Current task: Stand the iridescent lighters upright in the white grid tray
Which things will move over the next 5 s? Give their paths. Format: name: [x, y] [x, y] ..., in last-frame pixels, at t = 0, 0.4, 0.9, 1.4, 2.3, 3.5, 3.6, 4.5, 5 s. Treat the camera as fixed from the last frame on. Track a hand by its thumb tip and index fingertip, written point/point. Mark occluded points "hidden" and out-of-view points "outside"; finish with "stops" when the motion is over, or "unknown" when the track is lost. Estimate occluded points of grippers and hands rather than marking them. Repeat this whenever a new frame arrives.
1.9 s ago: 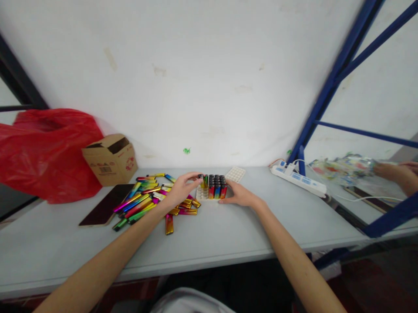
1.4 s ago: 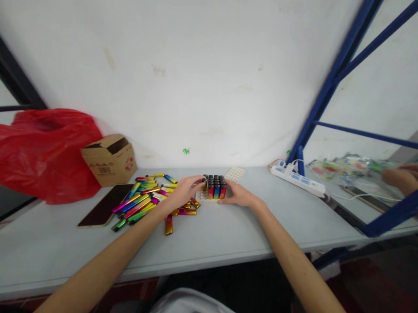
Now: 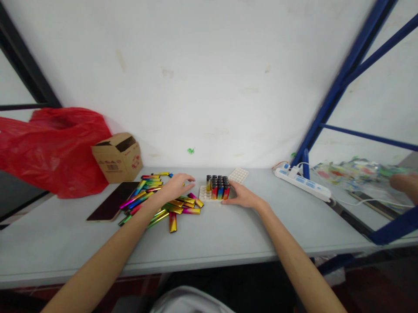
magenta-gold lighter: [196, 200] [196, 200] [196, 200] [195, 198] [198, 181] [197, 185] [197, 185] [208, 186] [209, 184]
left hand: [196, 185]/[195, 183] [190, 189]/[193, 186] [195, 197]/[197, 198] [192, 196]/[193, 195] [203, 175]/[203, 176] [201, 177]/[201, 183] [200, 177]/[201, 184] [209, 187]/[210, 183] [211, 188]/[210, 181]

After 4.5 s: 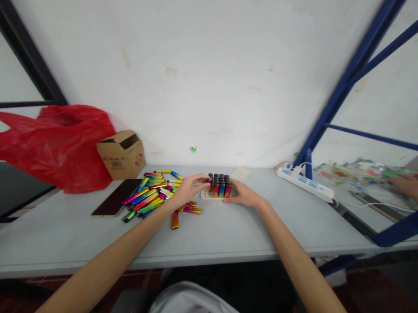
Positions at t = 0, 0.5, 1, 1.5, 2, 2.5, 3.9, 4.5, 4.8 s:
blue-gold lighter: [176, 175] [176, 175] [176, 175] [178, 175] [192, 169] [200, 179] [206, 184] [210, 187] [210, 187]
left hand: [211, 185]/[212, 182] [212, 187]/[212, 179] [179, 172]/[185, 169] [176, 178]/[179, 177] [197, 168]/[195, 169] [209, 177]/[207, 179] [210, 179]/[210, 182] [211, 188]/[213, 184] [209, 188]/[211, 178]

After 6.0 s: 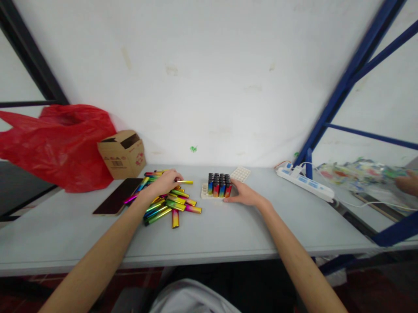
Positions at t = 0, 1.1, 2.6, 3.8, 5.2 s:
silver-gold lighter: [185, 182] [199, 184] [208, 186] [210, 188] [210, 189]
silver-gold lighter: [176, 184] [176, 184] [176, 184] [176, 184] [192, 175]
left hand: [182, 182]/[182, 184] [202, 174]/[206, 180] [211, 184]/[212, 183] [211, 192]/[212, 185] [198, 173]/[195, 177]

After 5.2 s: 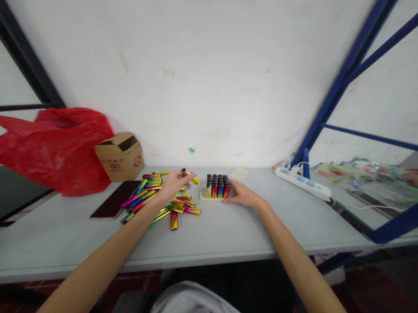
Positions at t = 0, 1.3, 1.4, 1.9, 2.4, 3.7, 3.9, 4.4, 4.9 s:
silver-gold lighter: [191, 177] [194, 182] [195, 182] [197, 184] [203, 183] stops
magenta-gold lighter: [170, 189] [170, 189] [170, 189] [170, 189] [170, 189] [176, 187] [179, 179] [192, 183] [189, 185]

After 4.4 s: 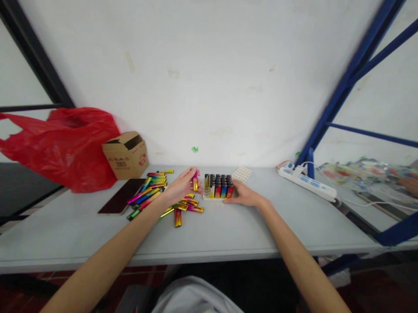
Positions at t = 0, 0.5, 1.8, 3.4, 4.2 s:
magenta-gold lighter: [195, 181] [193, 183] [205, 182] stops
green-gold lighter: hidden hidden hidden [186, 192] [198, 183]
left hand: [197, 169]/[199, 176] [195, 174]/[194, 184] [207, 183]/[208, 180] [183, 193]/[184, 192] [203, 177]/[204, 174]

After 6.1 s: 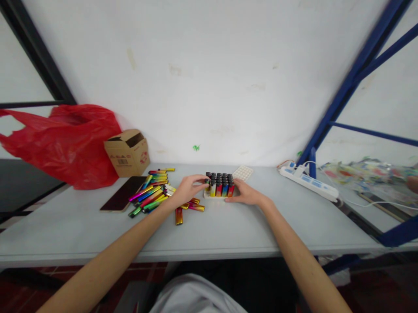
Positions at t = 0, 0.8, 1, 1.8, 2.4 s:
magenta-gold lighter: [194, 201] [194, 201] [191, 199] [195, 176] [197, 180]
left hand: [209, 185]/[210, 181] [192, 195]/[191, 193] [190, 199]/[190, 199] [200, 172]/[200, 177] [199, 171]/[202, 180]

